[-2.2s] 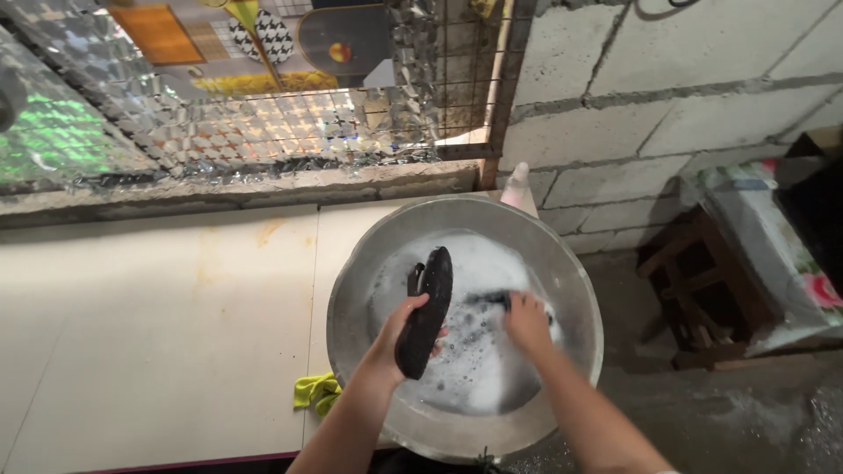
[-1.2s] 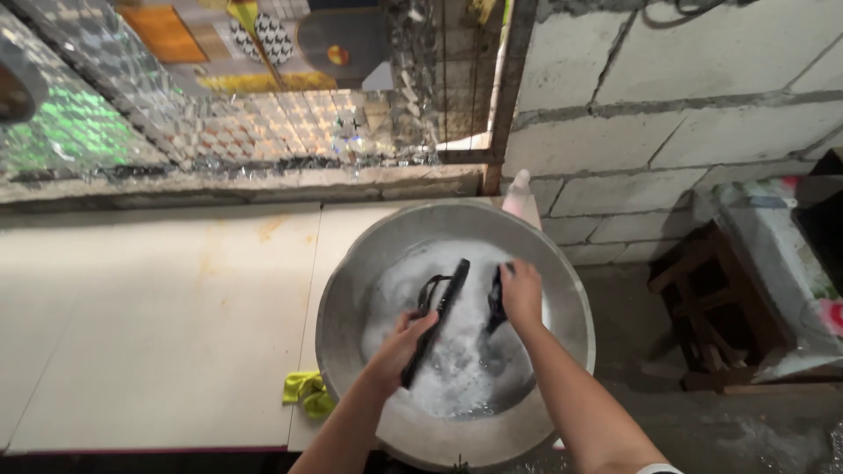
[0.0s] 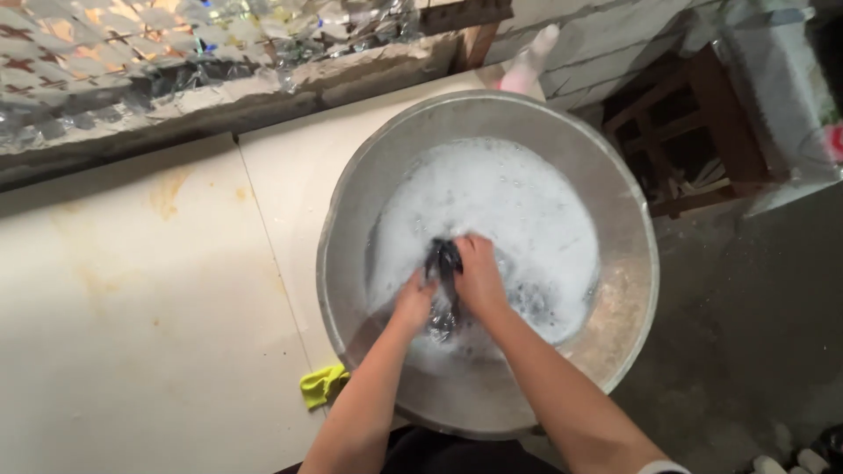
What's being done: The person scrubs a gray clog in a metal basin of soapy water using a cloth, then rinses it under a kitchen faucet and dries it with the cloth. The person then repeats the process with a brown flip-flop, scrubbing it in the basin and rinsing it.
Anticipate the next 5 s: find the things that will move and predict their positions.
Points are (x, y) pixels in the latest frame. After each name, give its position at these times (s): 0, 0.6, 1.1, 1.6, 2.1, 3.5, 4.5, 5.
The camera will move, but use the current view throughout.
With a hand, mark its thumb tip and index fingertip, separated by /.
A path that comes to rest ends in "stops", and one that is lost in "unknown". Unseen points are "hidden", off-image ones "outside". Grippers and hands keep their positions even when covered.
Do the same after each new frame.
brown flip-flop: (441, 300) (445, 249) (441, 271) (450, 260) (453, 264) (481, 360) (491, 435) (508, 430)
dark blue patterned cloth: (445, 258) (438, 249) (443, 263) (450, 243) (456, 274) (469, 381) (514, 346) (555, 413)
left hand: (432, 281)/(421, 269) (434, 272)/(424, 252) (433, 272)/(422, 250) (440, 273)/(426, 252) (434, 268)/(423, 252) (453, 363)/(479, 359) (482, 459)/(486, 411) (484, 444)/(481, 405)
right hand: (455, 273)/(451, 242) (444, 279)/(438, 245) (451, 279)/(443, 252) (458, 265)/(460, 229) (458, 308)/(449, 277) (470, 395)/(485, 369) (512, 361)/(528, 334) (568, 400)/(545, 386)

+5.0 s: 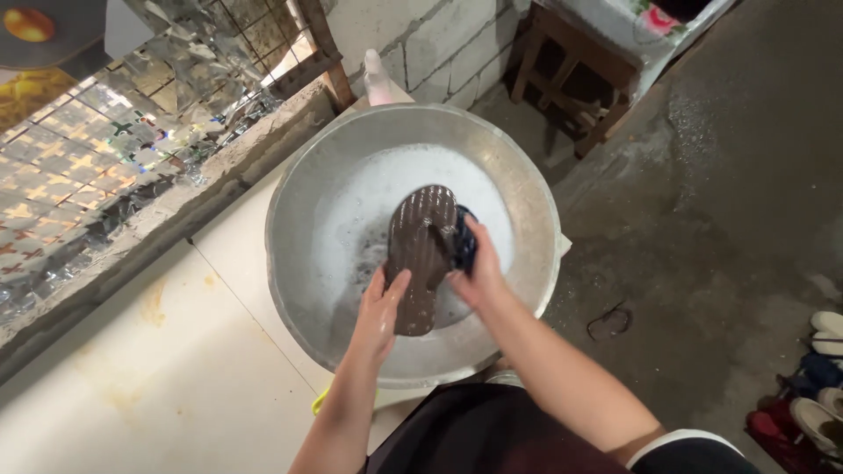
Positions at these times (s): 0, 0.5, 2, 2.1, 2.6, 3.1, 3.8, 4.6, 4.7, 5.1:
brown flip-flop: (420, 258) (421, 204) (371, 244) (371, 244) (371, 244) (371, 244) (379, 246) (427, 243) (423, 242) (407, 324)
dark blue patterned cloth: (464, 240) (450, 283) (420, 225) (413, 237) (450, 214) (467, 218) (486, 222) (510, 276) (514, 280) (612, 342)
left hand: (403, 272)/(403, 256) (408, 231)/(401, 214) (387, 225)/(402, 226) (389, 211)/(409, 216) (469, 208)/(468, 189) (432, 174)/(439, 211) (375, 250)/(343, 245) (392, 260)/(379, 246) (394, 264)/(379, 250) (376, 323)/(359, 320)
right hand: (467, 224)/(449, 224) (445, 285)/(448, 271) (431, 248)/(429, 219) (421, 260)/(421, 226) (445, 256)/(432, 240) (421, 244)/(417, 245) (467, 230)/(479, 245) (495, 266)/(507, 250) (498, 273)/(505, 263) (606, 323)/(603, 307)

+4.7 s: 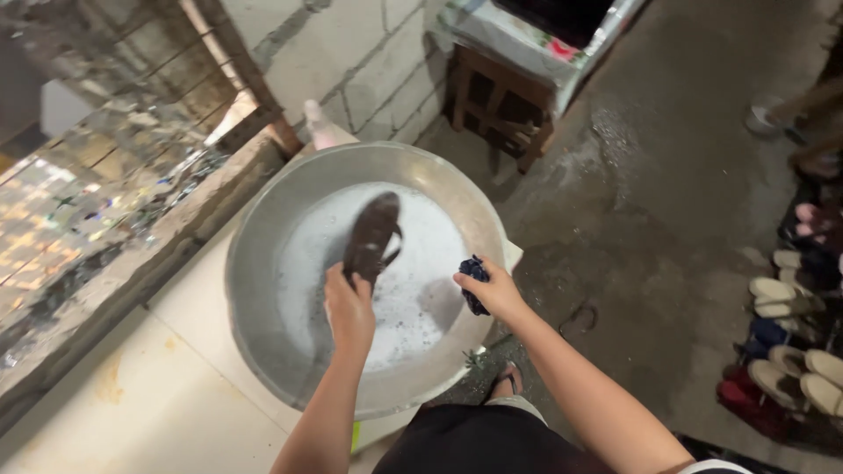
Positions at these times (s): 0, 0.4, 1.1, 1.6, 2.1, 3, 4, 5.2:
brown flip-flop: (371, 242) (337, 319) (332, 280) stops
brown flip-flop: (577, 321) (577, 321) (577, 321) (577, 321) (577, 321) (697, 297) (646, 307) (581, 367)
dark blue patterned cloth: (474, 283) (568, 328) outside (814, 473) outside (761, 463) outside (732, 356)
left hand: (359, 279)/(344, 268) (351, 345)/(335, 345) (652, 367)/(656, 345) (796, 444)/(792, 448) (687, 394)/(679, 393) (792, 304)/(785, 300) (784, 304)/(746, 318) (656, 363)/(646, 344)
right hand: (458, 277)/(465, 270) (559, 311)/(556, 297) outside outside (802, 472)/(778, 457) (788, 465)/(775, 456) outside (724, 368)/(721, 329)

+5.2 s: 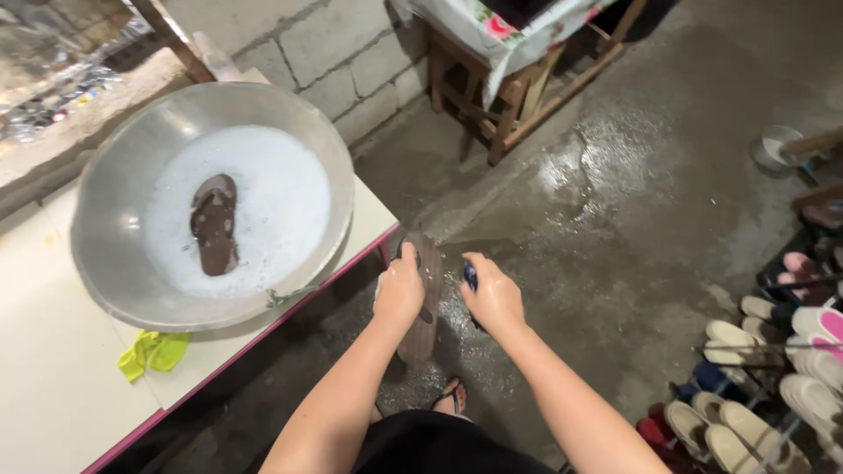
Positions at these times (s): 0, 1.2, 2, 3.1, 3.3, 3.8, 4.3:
brown flip-flop: (420, 300) (296, 224) (267, 185) (284, 189) (293, 215) (289, 193) (270, 156)
dark blue patterned cloth: (470, 275) (369, 208) (323, 179) (304, 158) (319, 169) (307, 155) (266, 154)
left hand: (409, 270)/(410, 256) (279, 200)/(262, 188) (246, 165)/(239, 167) (278, 171)/(259, 155) (290, 185)/(270, 182) (270, 173)/(273, 176) (244, 144)/(275, 148)
right hand: (464, 284)/(465, 252) (380, 170)/(377, 174) (322, 158)/(330, 158) (312, 173)/(287, 159) (330, 174)/(318, 158) (316, 169)/(305, 144) (267, 161)/(261, 138)

